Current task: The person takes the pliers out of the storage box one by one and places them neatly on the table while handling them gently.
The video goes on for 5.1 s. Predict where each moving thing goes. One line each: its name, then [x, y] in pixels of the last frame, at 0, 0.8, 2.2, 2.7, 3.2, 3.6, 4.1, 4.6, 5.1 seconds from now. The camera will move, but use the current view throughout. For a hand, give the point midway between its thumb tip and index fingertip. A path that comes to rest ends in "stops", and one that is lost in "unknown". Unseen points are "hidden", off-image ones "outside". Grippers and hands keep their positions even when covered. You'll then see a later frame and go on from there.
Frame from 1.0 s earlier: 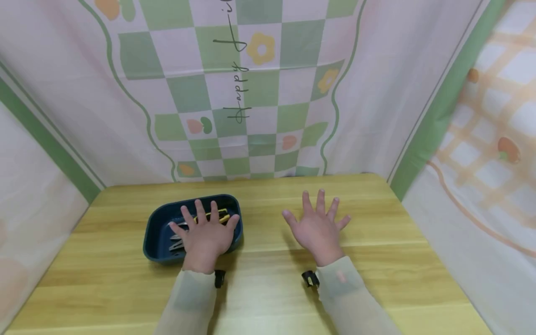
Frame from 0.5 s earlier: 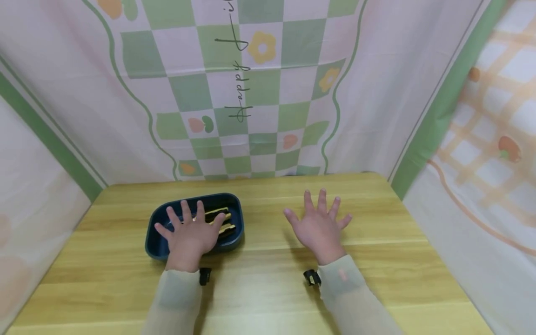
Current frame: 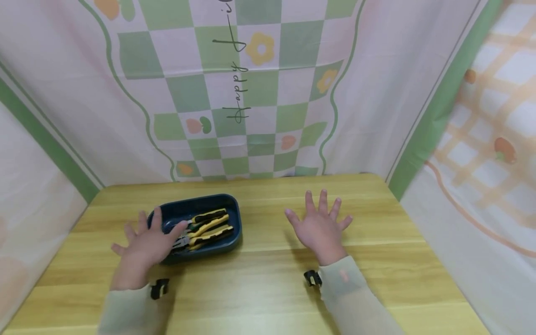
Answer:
left hand: [182, 215] [154, 249] [163, 241] [163, 237] stops
right hand: [309, 201] [309, 201] [310, 203] [309, 204] [308, 203] [297, 193] [274, 186] [253, 186] [231, 207]

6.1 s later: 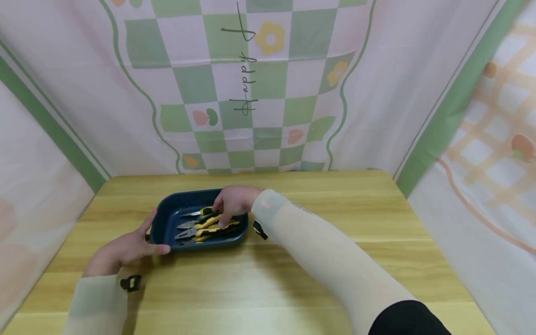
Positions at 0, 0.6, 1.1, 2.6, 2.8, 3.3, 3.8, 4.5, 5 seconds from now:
yellow and black combination pliers: [209, 228] [207, 228] [207, 228] [204, 228] [203, 222] [207, 218] [210, 204] [238, 185] [261, 191]
right hand: [226, 219] [229, 230] [234, 233] [229, 227] [231, 226] [233, 227] [235, 219] [255, 203] [278, 204]

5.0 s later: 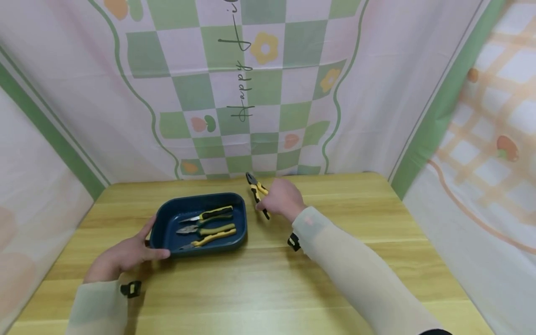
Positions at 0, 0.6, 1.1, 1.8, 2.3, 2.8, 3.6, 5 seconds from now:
yellow and black combination pliers: [259, 194] [271, 207] [271, 211] [275, 212] [286, 214] [305, 212] [349, 212] [395, 219]
right hand: [275, 207] [284, 220] [281, 222] [284, 226] [294, 227] [313, 222] [354, 216] [400, 221]

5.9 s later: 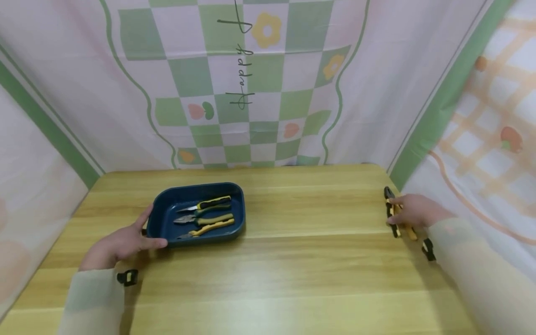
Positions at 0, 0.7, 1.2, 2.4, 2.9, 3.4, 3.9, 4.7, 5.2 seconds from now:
right hand: [398, 211] [399, 212] [364, 189] [242, 181] [227, 196] [234, 202] [231, 206] [230, 218] [227, 217]

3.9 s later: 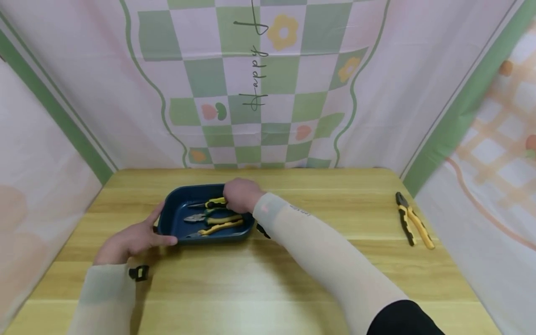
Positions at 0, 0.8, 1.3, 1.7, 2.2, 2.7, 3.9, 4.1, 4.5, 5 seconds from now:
yellow and black needle-nose pliers: [214, 204] [213, 215] [213, 214] [213, 214] [215, 216] [215, 216] [216, 217] [215, 212] [212, 199] [233, 175]
right hand: [241, 207] [240, 219] [237, 218] [244, 219] [241, 223] [238, 219] [235, 222] [235, 220] [233, 209] [242, 187]

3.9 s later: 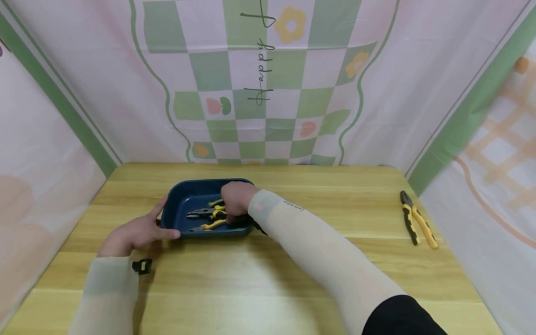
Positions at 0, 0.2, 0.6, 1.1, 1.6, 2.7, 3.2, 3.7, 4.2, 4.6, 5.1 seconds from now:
yellow and black needle-nose pliers: [219, 212] [218, 207] [216, 194] [236, 171] [272, 173] [289, 196] [291, 201] [291, 201] [317, 205] [352, 208] [373, 210]
right hand: [238, 218] [238, 216] [237, 205] [246, 183] [283, 184] [295, 205] [295, 210] [299, 211] [325, 213] [361, 217] [383, 220]

